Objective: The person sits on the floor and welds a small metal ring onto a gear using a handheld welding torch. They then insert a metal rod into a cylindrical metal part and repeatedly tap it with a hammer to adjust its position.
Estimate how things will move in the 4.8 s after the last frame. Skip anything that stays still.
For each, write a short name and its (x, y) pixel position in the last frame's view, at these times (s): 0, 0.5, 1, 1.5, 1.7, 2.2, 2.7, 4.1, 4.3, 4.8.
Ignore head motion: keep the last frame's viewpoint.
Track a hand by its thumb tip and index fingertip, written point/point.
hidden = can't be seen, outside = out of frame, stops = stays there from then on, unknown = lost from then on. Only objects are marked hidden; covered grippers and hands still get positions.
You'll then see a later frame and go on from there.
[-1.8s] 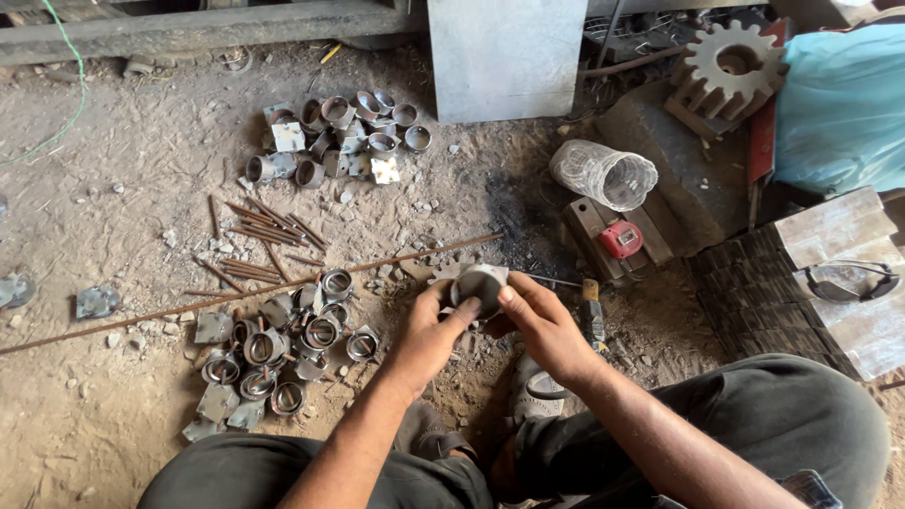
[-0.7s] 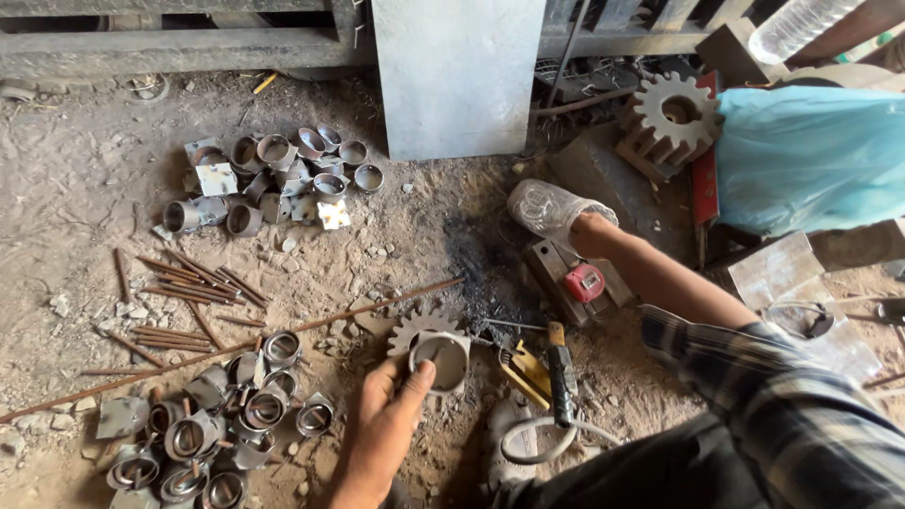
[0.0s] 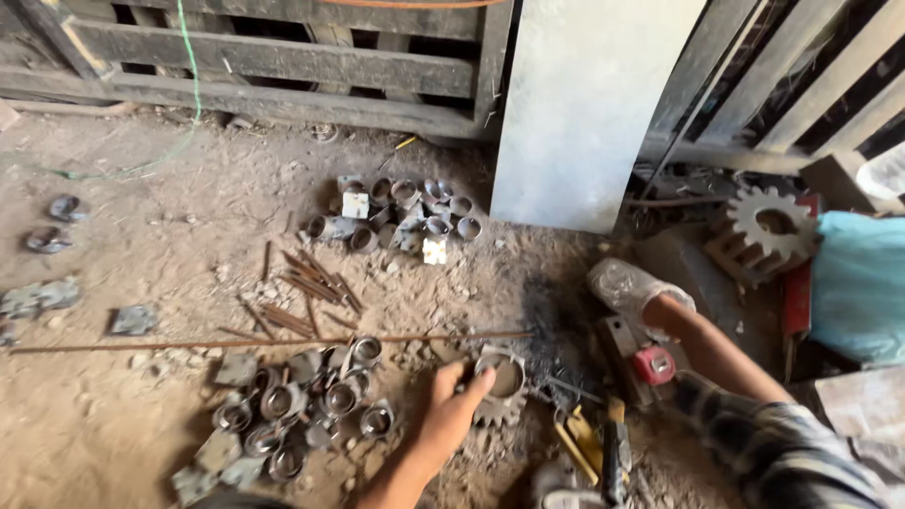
metal cylinder with square base plate: (499, 376) (488, 374) (495, 375) (501, 377) (506, 383) (526, 378) stops
short rusty metal rod: hidden (482, 374) (491, 376) (499, 379) (503, 381) (512, 384) (510, 393) (506, 392) stops
small shiny metal ring: hidden (643, 317) (526, 373) (507, 385) (507, 387) (528, 380) (534, 374) (539, 378) (534, 381) (530, 380)
left hand: (490, 371)/(480, 360) (484, 391)/(484, 378) (492, 398)/(490, 382) (501, 401)/(499, 389) (501, 409)/(498, 391) (502, 416)/(501, 408) (498, 411)/(494, 406) (490, 406)/(487, 392) (492, 408)/(487, 399) (493, 408)/(486, 401)
right hand: (633, 307)/(630, 306) (643, 336)/(638, 325) (534, 395)/(538, 372) (520, 407)/(518, 381) (523, 413)/(544, 339) (516, 416)/(532, 347) (525, 409)/(538, 339) (524, 413)/(546, 340) (521, 419)/(541, 344) (520, 421)/(539, 344)

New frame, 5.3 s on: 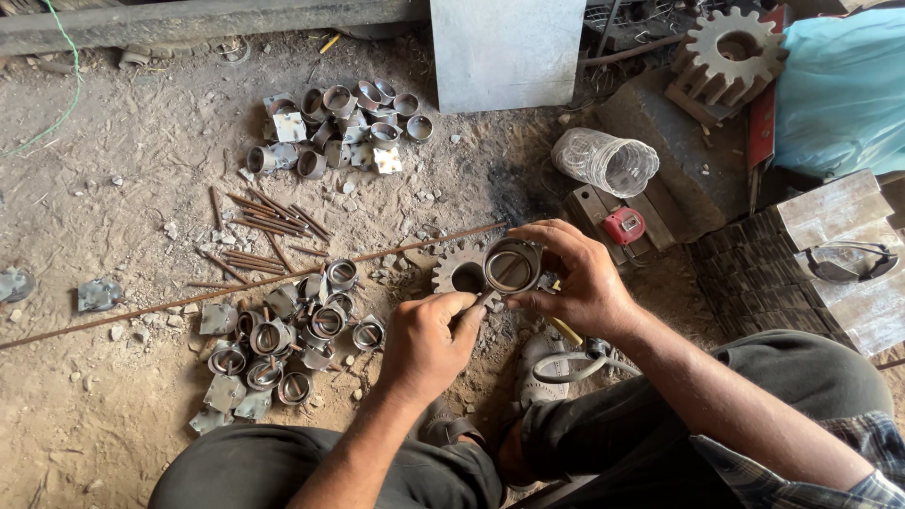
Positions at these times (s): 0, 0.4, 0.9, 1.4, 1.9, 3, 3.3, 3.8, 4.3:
metal cylinder with square base plate: (512, 267) (513, 263) (506, 285) (473, 268) (468, 262) (461, 258) stops
short rusty metal rod: (488, 296) (488, 290) (496, 334) (486, 310) (486, 291) (480, 286) stops
small shiny metal ring: (511, 270) (513, 266) (504, 290) (473, 272) (468, 264) (462, 259) stops
left hand: (481, 305)/(476, 306) (481, 301)/(472, 309) (465, 299)/(477, 295) (458, 276)/(455, 251) (462, 274)/(451, 236) (454, 272)/(443, 230) stops
right hand: (508, 309)/(510, 231) (509, 302)/(509, 231) (519, 325)/(491, 254) (507, 300)/(494, 305) (504, 304)/(495, 323) (503, 300)/(493, 330) (501, 301)/(492, 331) (499, 299)/(498, 321) (502, 301)/(498, 302)

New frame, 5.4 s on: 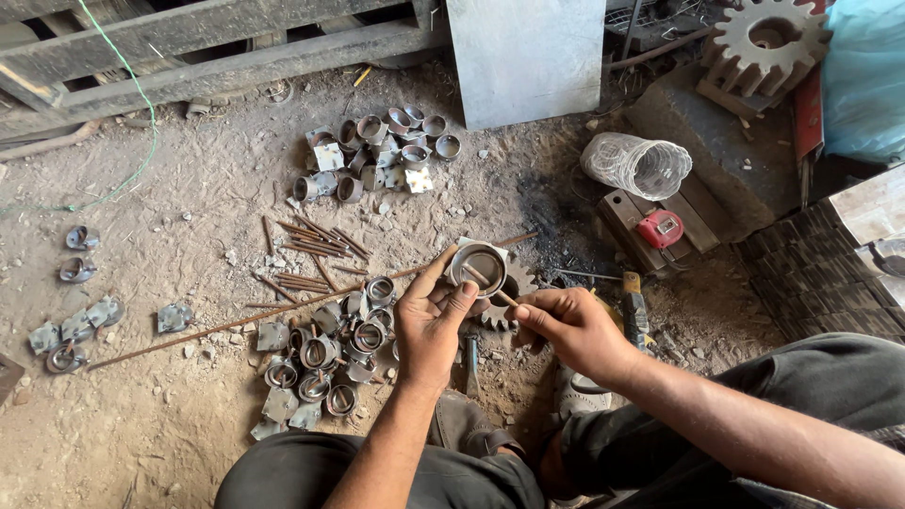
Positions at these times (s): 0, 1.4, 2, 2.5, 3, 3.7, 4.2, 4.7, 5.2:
metal cylinder with square base plate: (478, 269) (486, 293) (479, 299) (482, 275) (480, 277) (484, 276) (486, 279) (484, 282) (482, 293)
left hand: (472, 284)/(458, 245) (484, 292)/(475, 281) (476, 297)/(469, 283) (482, 278)/(470, 263) (483, 273)/(481, 263) (490, 273)/(479, 257) (489, 276)/(474, 260) (483, 290)/(474, 279) (478, 290)/(471, 285)
right hand: (519, 311)/(513, 328) (539, 275)/(532, 256) (539, 282)/(531, 264) (524, 314)/(514, 308) (522, 312)/(511, 311) (518, 317)/(506, 333) (519, 318)/(510, 337) (545, 295)/(535, 282) (545, 298)/(537, 289)

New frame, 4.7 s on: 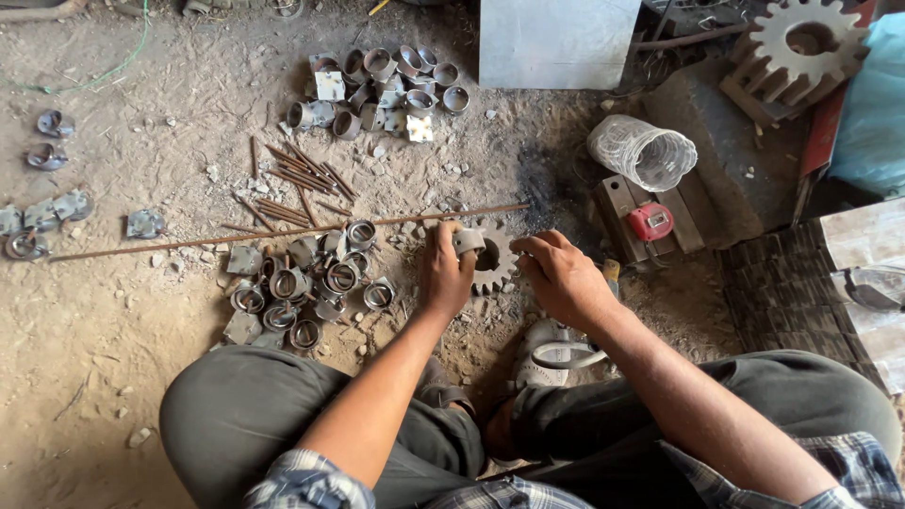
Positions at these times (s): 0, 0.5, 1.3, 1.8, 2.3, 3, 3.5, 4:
metal cylinder with square base plate: (468, 242) (465, 253) (476, 222) (485, 227) (474, 240) (466, 243) (470, 249) (466, 233)
left hand: (466, 250)/(459, 237) (461, 250)/(456, 243) (484, 218)/(477, 207) (492, 220)/(484, 200) (482, 241)/(468, 230) (471, 246)/(463, 243) stops
right hand: (524, 262)/(517, 248) (524, 264)/(518, 255) (505, 258)/(505, 285) (514, 266)/(511, 290) (527, 255)/(521, 232) (524, 261)/(517, 248) (519, 264)/(513, 255) (515, 280)/(510, 277)

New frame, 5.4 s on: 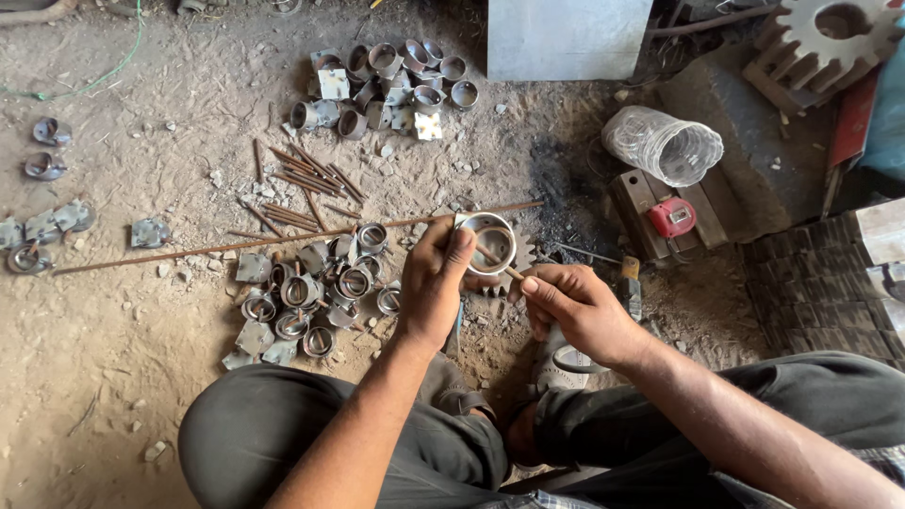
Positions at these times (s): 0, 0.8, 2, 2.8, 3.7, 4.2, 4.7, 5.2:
metal cylinder with square base plate: (485, 243) (481, 259) (487, 261) (469, 261) (412, 246) (415, 243) (422, 244) (427, 253)
short rusty metal rod: (506, 269) (500, 286) (499, 291) (487, 297) (432, 282) (439, 273) (441, 272) (444, 281)
small shiny metal ring: (488, 246) (482, 262) (486, 264) (469, 263) (413, 249) (417, 243) (421, 242) (426, 250)
flat metal hammering tool with blue paint: (457, 328) (457, 328) (457, 328) (457, 328) (467, 323) (471, 321) (491, 350) (494, 436)
left hand: (464, 233)/(482, 223) (429, 224)/(480, 217) (432, 237)/(475, 221) (417, 227)/(457, 214) (364, 221)/(400, 200) (379, 218)/(402, 206) (397, 218)/(414, 208) (397, 223)/(421, 224)
right hand: (527, 282)/(514, 305) (526, 297)/(513, 327) (515, 306)/(505, 333) (514, 308)/(511, 320) (460, 320)/(442, 304) (505, 318)/(491, 304) (492, 350)/(493, 307) (507, 381)/(500, 347)

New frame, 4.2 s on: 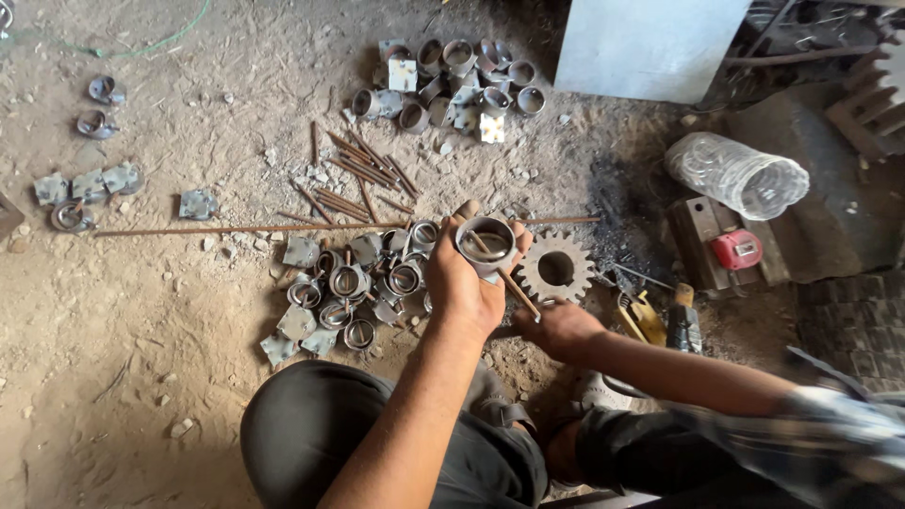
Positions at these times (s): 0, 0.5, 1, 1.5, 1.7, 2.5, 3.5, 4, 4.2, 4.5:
metal cylinder with square base plate: (485, 245) (492, 247) (501, 256) (506, 259) (507, 254) (514, 261) (524, 266) (517, 265) (509, 258) (509, 257)
short rusty metal rod: (506, 277) (509, 277) (515, 286) (520, 291) (520, 286) (523, 290) (539, 301) (536, 300) (524, 290) (520, 288)
small shiny metal ring: (486, 245) (492, 244) (501, 253) (506, 256) (507, 251) (513, 258) (524, 266) (518, 263) (509, 257) (507, 253)
flat metal hammering tool with blue paint: (509, 331) (605, 351) (622, 436) (598, 379) (576, 381) hidden (586, 344) (588, 343) (596, 333) (601, 421)
left hand: (453, 215)/(476, 206) (472, 217)/(489, 209) (474, 222)/(500, 226) (484, 224)/(512, 226) (485, 225)/(506, 218) (489, 228)/(508, 230) (488, 240)/(509, 223) (484, 233)/(510, 225) stops
right hand: (541, 332)/(526, 317) (581, 360)/(588, 316) (607, 392)/(606, 357) (596, 373)/(600, 341) (592, 384)/(594, 348) (589, 367)/(598, 337) (564, 363)/(574, 361) (569, 373)/(568, 342) (594, 362)/(582, 326) (592, 411)/(599, 364)

